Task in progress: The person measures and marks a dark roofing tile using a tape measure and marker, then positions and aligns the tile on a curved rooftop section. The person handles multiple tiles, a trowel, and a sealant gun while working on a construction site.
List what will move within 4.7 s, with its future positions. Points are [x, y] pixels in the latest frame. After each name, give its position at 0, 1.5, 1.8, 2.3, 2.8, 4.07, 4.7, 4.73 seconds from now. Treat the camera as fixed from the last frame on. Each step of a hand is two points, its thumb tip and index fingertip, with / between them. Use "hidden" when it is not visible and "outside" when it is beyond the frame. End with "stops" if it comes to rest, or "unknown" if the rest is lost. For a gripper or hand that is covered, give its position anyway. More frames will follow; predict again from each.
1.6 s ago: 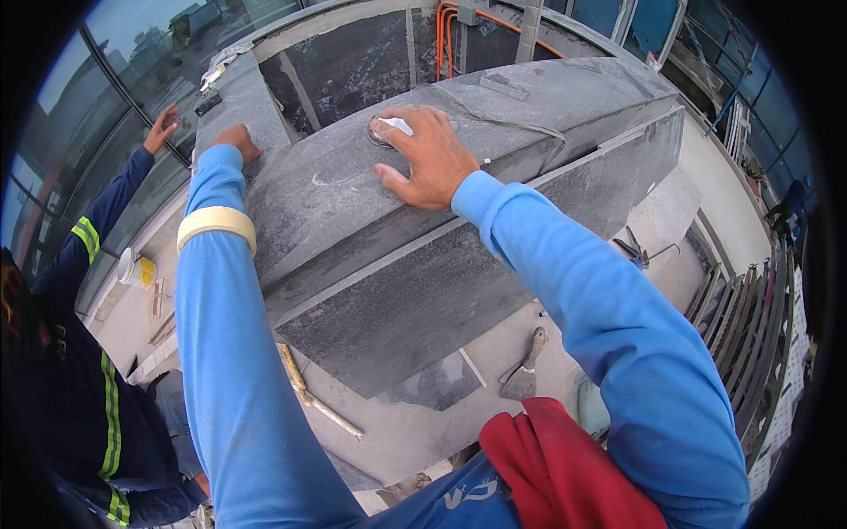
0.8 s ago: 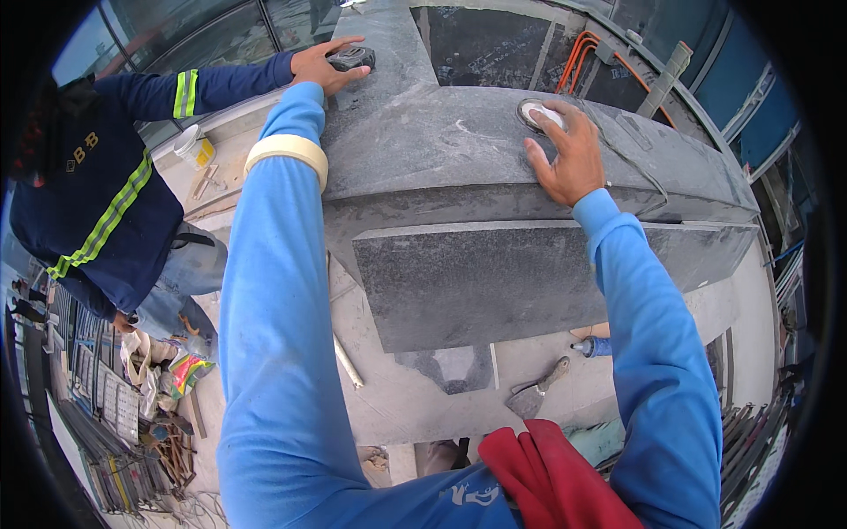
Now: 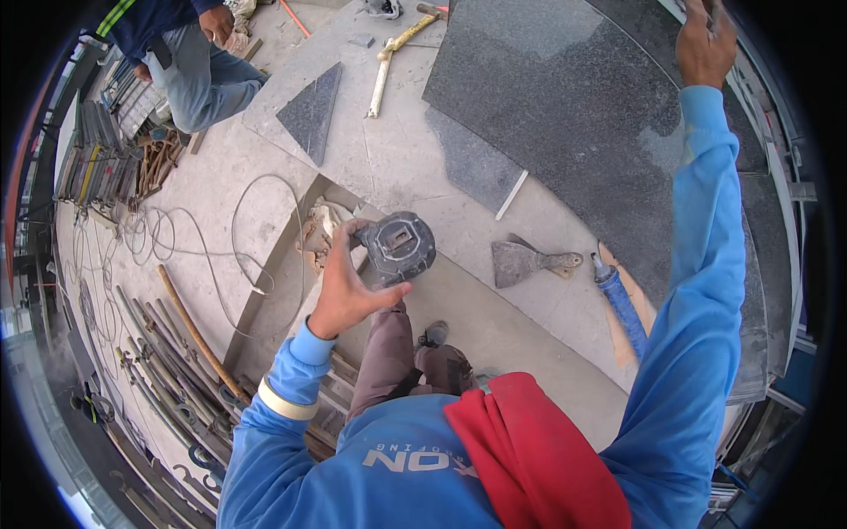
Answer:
black tape measure with green blade: [398, 246] [462, 219] [463, 245] [522, 224] [479, 250] [473, 339] [466, 304] [466, 302]
left hand: [408, 280]/[369, 222] [455, 218]/[456, 210] [440, 193]/[435, 186] [416, 188]/[406, 174] stops

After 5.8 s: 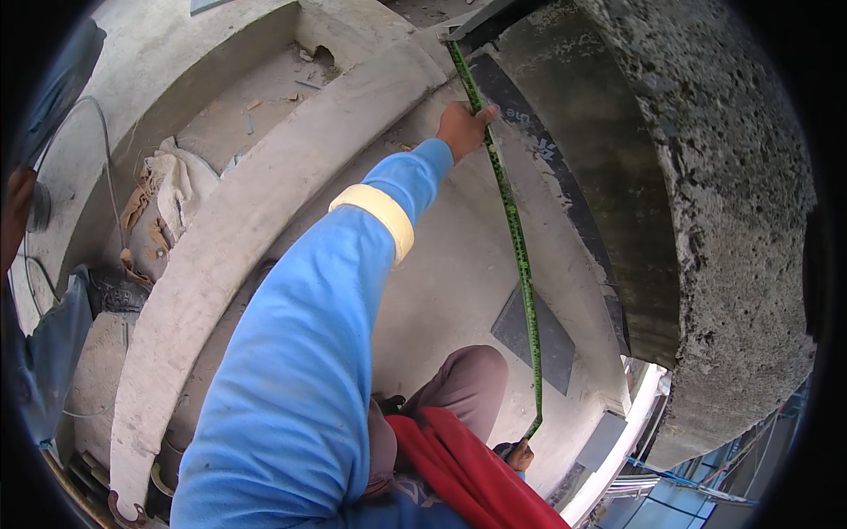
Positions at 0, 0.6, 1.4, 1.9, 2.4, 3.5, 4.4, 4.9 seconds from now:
black tape measure with green blade: [508, 455] [507, 414] [470, 364] [467, 405] [387, 398] hidden hidden hidden
left hand: [495, 111]/[479, 128] [543, 105]/[539, 103] [531, 70]/[530, 68] [532, 54]/[538, 54] [520, 67]/[527, 59] [554, 82]/[553, 82] [557, 102]/[553, 101] [561, 98]/[563, 93]
right hand: [527, 439]/[512, 447] [533, 397]/[525, 409] [482, 326]/[478, 340] [479, 378]/[464, 388] [395, 372]/[389, 373] [400, 334]/[390, 339] [403, 343]/[394, 350] [404, 341]/[393, 348]

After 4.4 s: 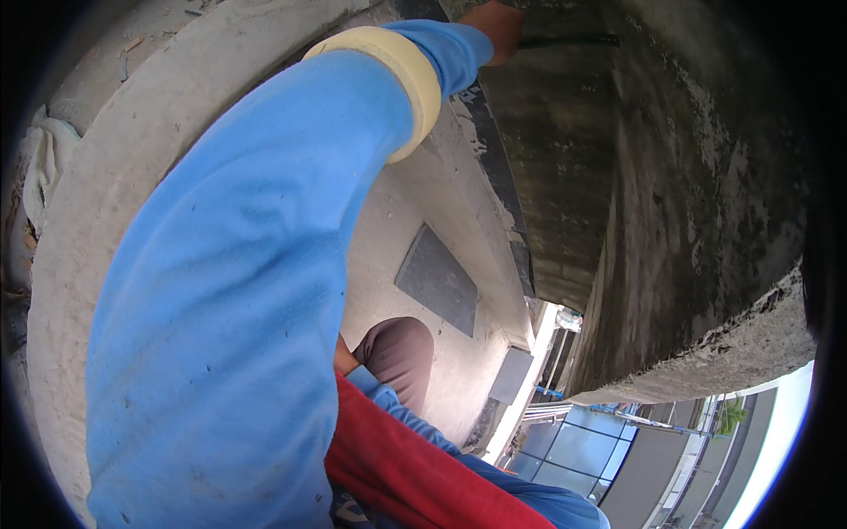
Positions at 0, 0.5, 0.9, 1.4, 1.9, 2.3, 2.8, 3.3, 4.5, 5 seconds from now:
black tape measure with green blade: hidden hidden [300, 348] [302, 355] [310, 347] [313, 349] [315, 350] [313, 348] [542, 489] [607, 519]
left hand: [497, 44]/[490, 43] [505, 41]/[507, 36] [491, 29]/[488, 32] [511, 36]/[499, 14] [507, 37]/[508, 28] [512, 39]/[509, 27] [512, 40]/[510, 27] [513, 37]/[505, 21] unknown
right hand: [308, 314]/[299, 323] [308, 312]/[297, 321] [301, 313]/[289, 322] [305, 313]/[294, 325] [307, 311]/[295, 321] [307, 310]/[295, 321] [307, 312]/[296, 323] [307, 311]/[295, 322] [470, 436]/[440, 424] [633, 484]/[602, 497]

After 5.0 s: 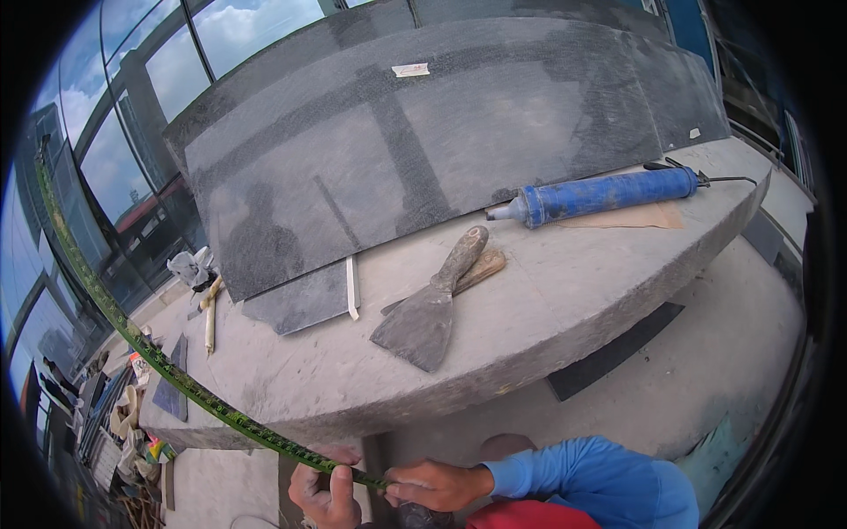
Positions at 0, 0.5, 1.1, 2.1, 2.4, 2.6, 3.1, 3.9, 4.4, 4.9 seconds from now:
black tape measure with green blade: [418, 514] [425, 513] [435, 516] [479, 498] [474, 502] [469, 502] [468, 500] [471, 465] [429, 433] [420, 421]
left hand: [340, 469]/[344, 458] [357, 444]/[363, 442] [369, 445]/[375, 443] [370, 437]/[354, 424] [374, 436]/[359, 426] [372, 438]/[357, 426] [304, 510]/[277, 496] [377, 401]/[376, 396] [366, 372]/[363, 365] [348, 359]/[349, 356]
right hand: [392, 489]/[393, 499] [399, 485]/[397, 497] [408, 485]/[404, 495] [466, 468]/[464, 475] [465, 470]/[464, 476] [461, 471]/[459, 477] [487, 477]/[492, 478] [475, 440]/[481, 448] [416, 412]/[419, 420] [403, 402]/[407, 410]

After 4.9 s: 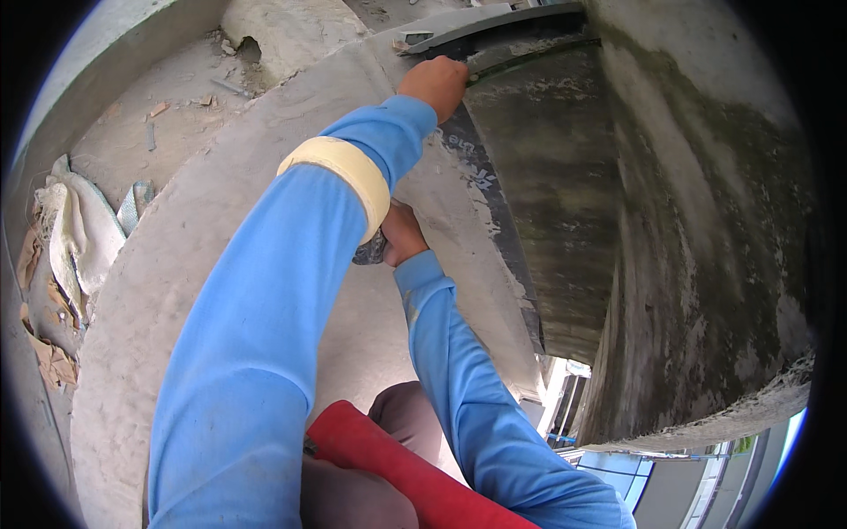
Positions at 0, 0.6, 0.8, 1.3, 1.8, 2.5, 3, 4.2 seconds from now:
black tape measure with green blade: [372, 247] [385, 247] [384, 243] [364, 214] [363, 206] [368, 174] [367, 173] [469, 473]
left hand: [448, 85]/[451, 84] [453, 80]/[459, 78] [450, 80]/[455, 77] [464, 48]/[463, 45] [453, 45]/[451, 43] [427, 52]/[424, 49] [430, 58]/[426, 55] unknown
right hand: [378, 193]/[364, 204] [388, 196]/[372, 204] [387, 192]/[371, 200] [381, 177]/[367, 184] [382, 173]/[375, 183] [388, 145]/[372, 155] [390, 143]/[373, 155] [397, 419]/[394, 411]

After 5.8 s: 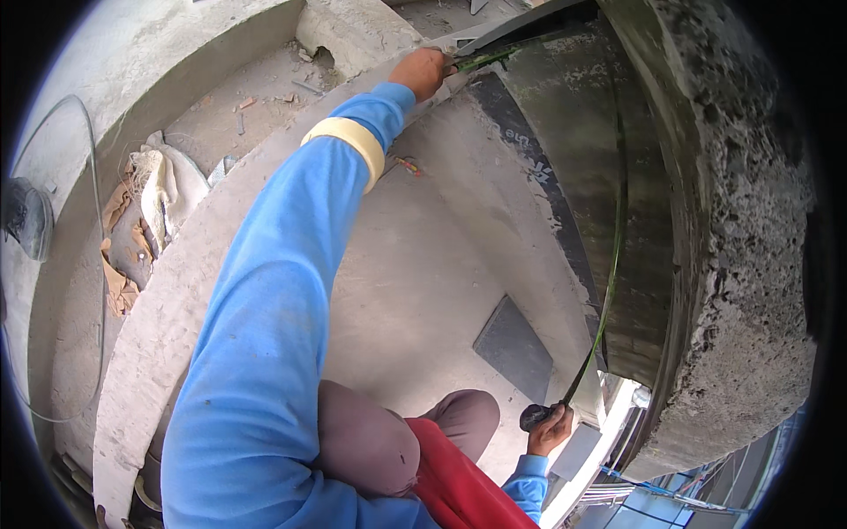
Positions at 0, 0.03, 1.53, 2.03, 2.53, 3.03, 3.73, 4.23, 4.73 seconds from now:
black tape measure with green blade: [536, 418] [533, 416] [494, 374] [513, 372] [511, 370] [507, 369] [499, 374] [497, 391] [479, 401]
left hand: [446, 68]/[441, 65] [450, 71]/[446, 68] [456, 63]/[459, 66] [455, 63]/[456, 64] [454, 62]/[456, 63] [452, 61]/[455, 63] [451, 62]/[455, 62] [366, 102]/[367, 96] [146, 141]/[150, 131]
right hand: [566, 409]/[557, 412] [563, 408]/[554, 410] [539, 362]/[524, 366] [562, 361]/[545, 367] [562, 360]/[547, 365] [560, 360]/[542, 368] [547, 370]/[533, 373] [512, 375]/[512, 371] [456, 394]/[457, 378]

